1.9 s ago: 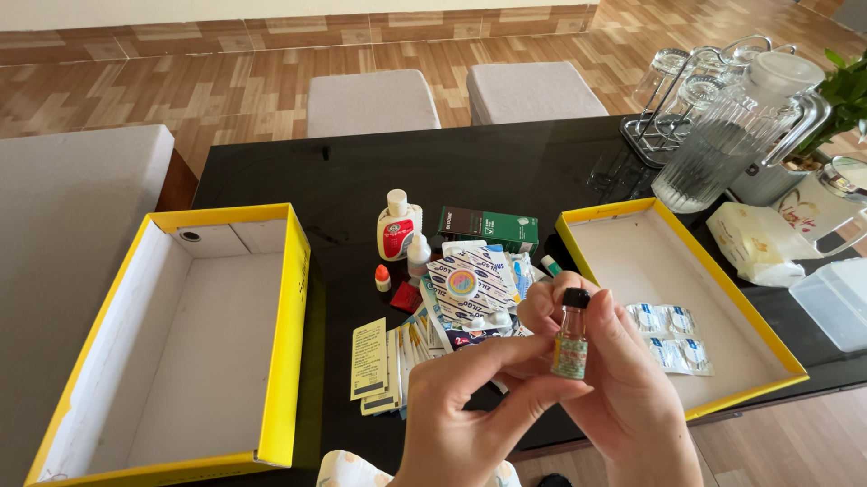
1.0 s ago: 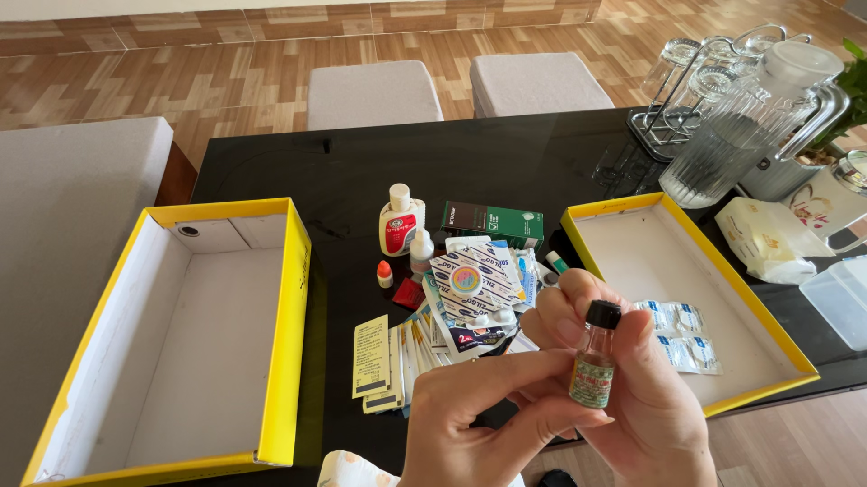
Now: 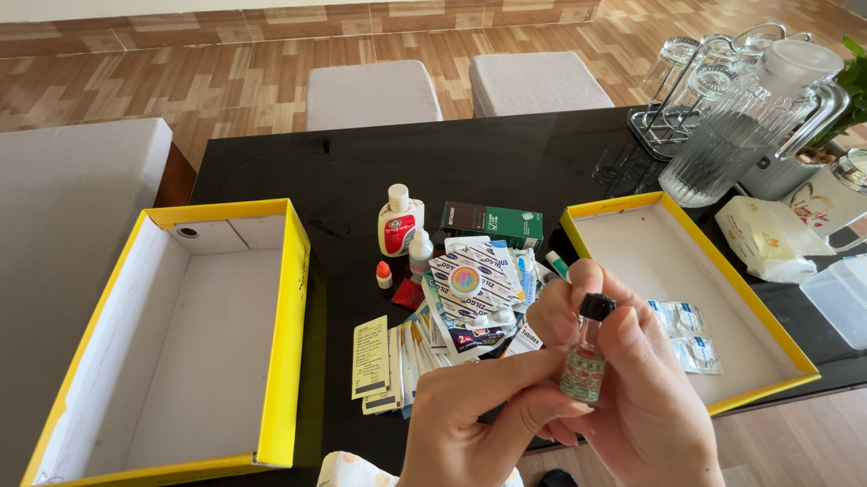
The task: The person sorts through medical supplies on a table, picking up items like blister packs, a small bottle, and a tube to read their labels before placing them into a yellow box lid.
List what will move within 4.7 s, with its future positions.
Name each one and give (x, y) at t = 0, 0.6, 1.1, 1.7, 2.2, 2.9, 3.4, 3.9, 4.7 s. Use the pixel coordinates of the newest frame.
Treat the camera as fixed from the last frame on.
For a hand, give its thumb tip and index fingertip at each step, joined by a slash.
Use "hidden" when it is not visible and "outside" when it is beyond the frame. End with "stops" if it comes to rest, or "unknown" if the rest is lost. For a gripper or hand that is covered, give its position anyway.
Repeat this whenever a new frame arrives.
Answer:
small glass bottle with black cap: (587, 350) (567, 309) (514, 283) (512, 283) (516, 284) (655, 266) (647, 289) hidden hidden
left hand: (566, 395)/(573, 358) (554, 356)/(556, 312) (497, 306)/(516, 299) (489, 307)/(515, 300) (491, 309)/(514, 298) (455, 291)/(475, 285) (437, 293)/(453, 283) (448, 303)/(462, 286) (454, 306)/(467, 294)
right hand: (644, 309)/(581, 308) (603, 269)/(574, 279) (549, 254)/(512, 270) (541, 273)/(512, 259) (545, 274)/(514, 256) (655, 264)/(667, 250) (645, 290)/(658, 277) (593, 281)/(603, 271) (599, 284)/(602, 269)

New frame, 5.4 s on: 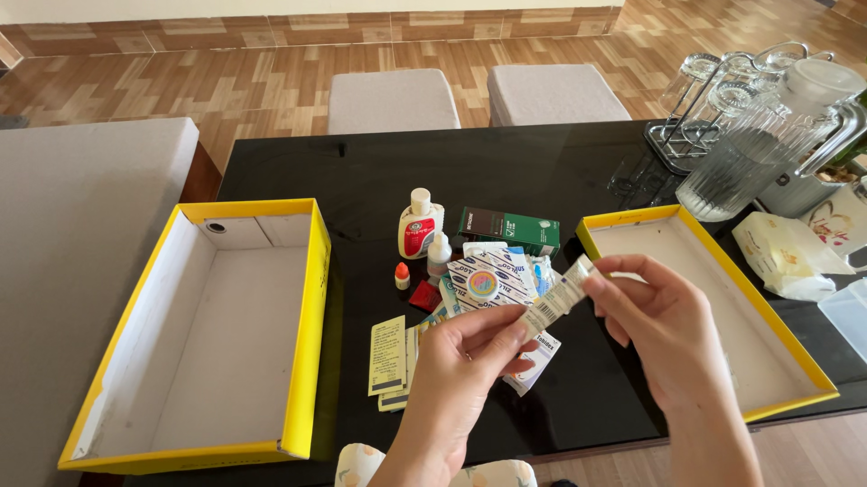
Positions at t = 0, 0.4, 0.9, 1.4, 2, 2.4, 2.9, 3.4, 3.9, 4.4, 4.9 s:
white and green ointment tube: (557, 299) (543, 287) (539, 286) (541, 287) (542, 286) (543, 284) (546, 284) (550, 283) (553, 287) (558, 290) (556, 300)
left hand: (521, 323)/(529, 314) (529, 330)/(535, 311) (528, 326)/(536, 308) (529, 331)/(532, 307) (532, 332)/(534, 306) (532, 332)/(537, 304) (532, 335)/(537, 310) (535, 334)/(539, 308) (537, 340)/(525, 303) (545, 341)/(528, 302) (527, 304)/(509, 277)
right hand: (597, 285)/(594, 273) (576, 277)/(555, 261) (560, 305)/(544, 271) (560, 311)/(544, 273) stops

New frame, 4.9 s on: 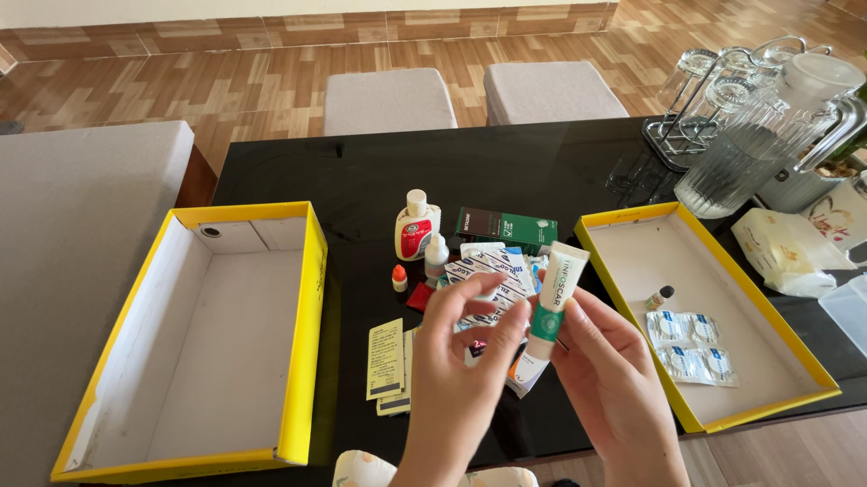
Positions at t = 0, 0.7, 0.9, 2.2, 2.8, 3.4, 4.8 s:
white and green ointment tube: (554, 300) (523, 328) (520, 333) (505, 338) (522, 301) (536, 304) (649, 325)
left hand: (525, 305)/(507, 277) (510, 296)/(524, 294) (510, 297)/(521, 300) (507, 293)/(498, 313) (521, 295)/(521, 272) (514, 294)/(521, 279) (452, 295)/(453, 281)
right hand: (577, 307)/(548, 279) (548, 332)/(521, 310) (543, 334)/(514, 313) (530, 337)/(505, 321) (545, 304)/(524, 286) (546, 314)/(537, 288) (653, 326)/(662, 327)

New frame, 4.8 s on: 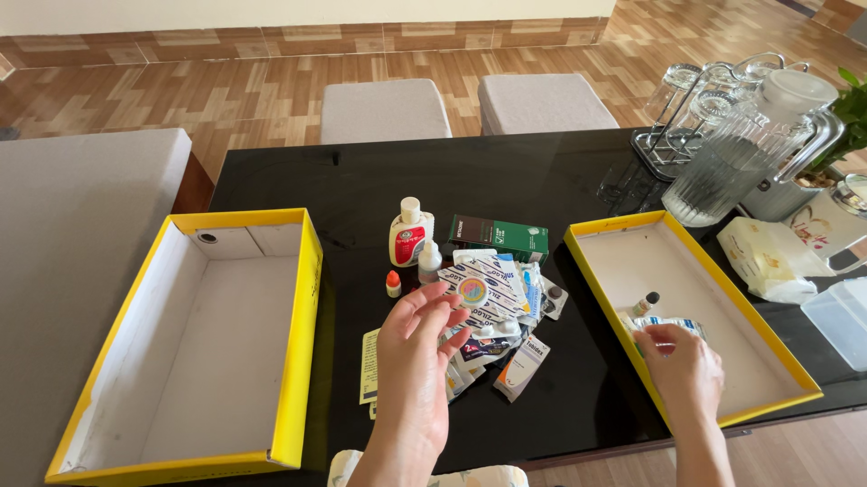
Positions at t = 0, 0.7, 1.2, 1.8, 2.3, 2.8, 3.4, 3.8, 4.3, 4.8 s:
round white jar with colorful label: hidden (475, 293) (502, 297) (509, 310) (504, 314) (523, 317) (530, 317) (505, 307) (506, 307) (511, 303)
left hand: (444, 303)/(445, 289) (443, 306)/(445, 295) (459, 310)/(462, 294) (496, 315)/(498, 296) (482, 309)/(494, 285) (501, 310)/(512, 290) (517, 317)/(522, 289) (493, 306)/(492, 279) (499, 307)/(498, 281) (493, 304)/(493, 281)
right hand: (641, 332)/(650, 333) (471, 311)/(488, 280) (492, 321)/(514, 274) (498, 335)/(530, 296) (496, 342)/(524, 293) (516, 349)/(543, 315) (573, 320)/(511, 302) (541, 325)/(508, 317) (533, 330)/(506, 321) (529, 331)/(531, 302)

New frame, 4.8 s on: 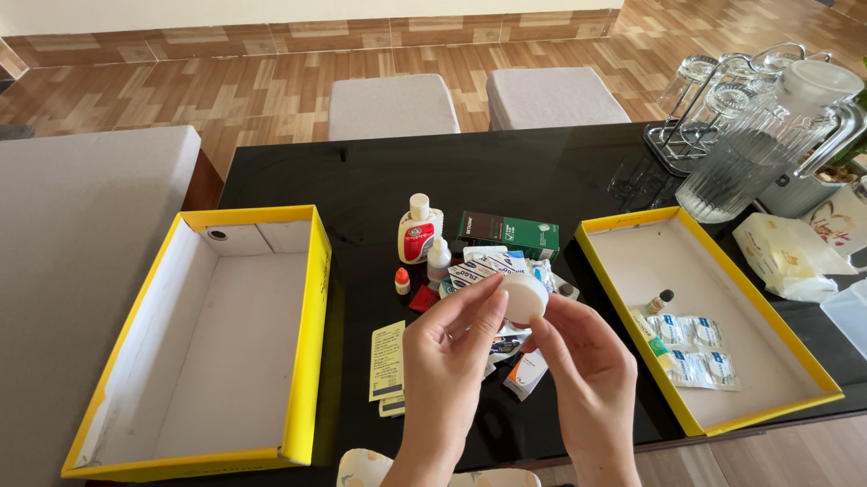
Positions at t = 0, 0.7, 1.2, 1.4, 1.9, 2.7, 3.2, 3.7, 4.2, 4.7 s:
round white jar with colorful label: (523, 299) (524, 305) (524, 313) (526, 313) (542, 320) (506, 305) (512, 314) (523, 323) (536, 303) (541, 308)
left hand: (503, 300)/(503, 277) (492, 293)/(517, 287) (484, 298)/(528, 306) (483, 294)/(524, 302) (514, 300)/(520, 295) (466, 290)/(511, 300) (467, 287)/(511, 283) (480, 291)/(529, 291) (523, 315)/(527, 269) (553, 338)/(527, 268)
right hand: (539, 328)/(541, 298) (537, 330)/(547, 297) (534, 335)/(546, 304) (535, 332)/(545, 303) (538, 330)/(542, 299) (527, 332)/(533, 304) (539, 336)/(538, 305) (522, 357)/(547, 297) (567, 324)/(568, 287) (577, 318)/(548, 281)

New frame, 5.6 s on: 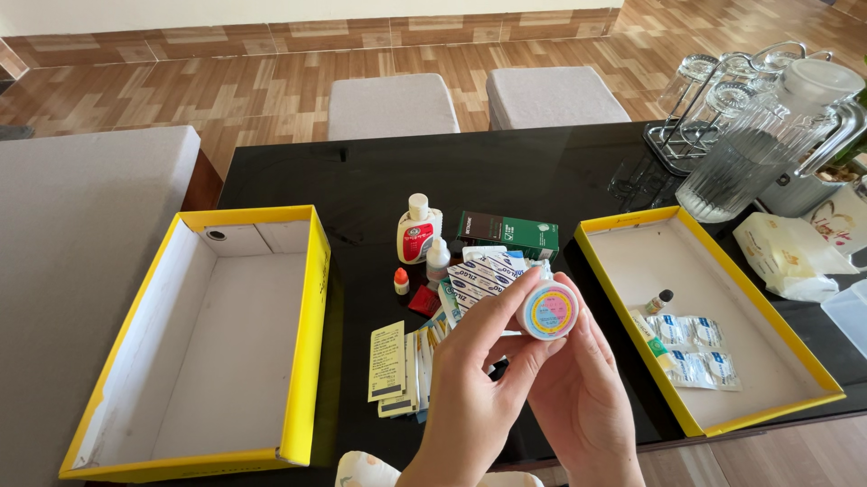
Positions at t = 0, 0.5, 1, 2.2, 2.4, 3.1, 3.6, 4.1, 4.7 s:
round white jar with colorful label: (549, 311) (544, 310) (514, 294) (511, 305) (509, 305) (644, 276) (626, 288) (619, 294) (619, 294)
left hand: (560, 340)/(538, 267) (555, 340)/(532, 267) (532, 313)/(505, 259) (526, 322)/(508, 269) (525, 323)/(507, 270) (510, 321)/(493, 278) (492, 310)/(482, 283) (478, 303)/(475, 285) (470, 301)/(469, 287)
right hand: (584, 321)/(556, 281) (580, 318)/(547, 282) (559, 316)/(542, 277) (537, 310)/(533, 289) (535, 309)/(531, 288) (656, 282)/(666, 267) (634, 288)/(640, 280) (624, 277)/(632, 270) (507, 300)/(525, 300)

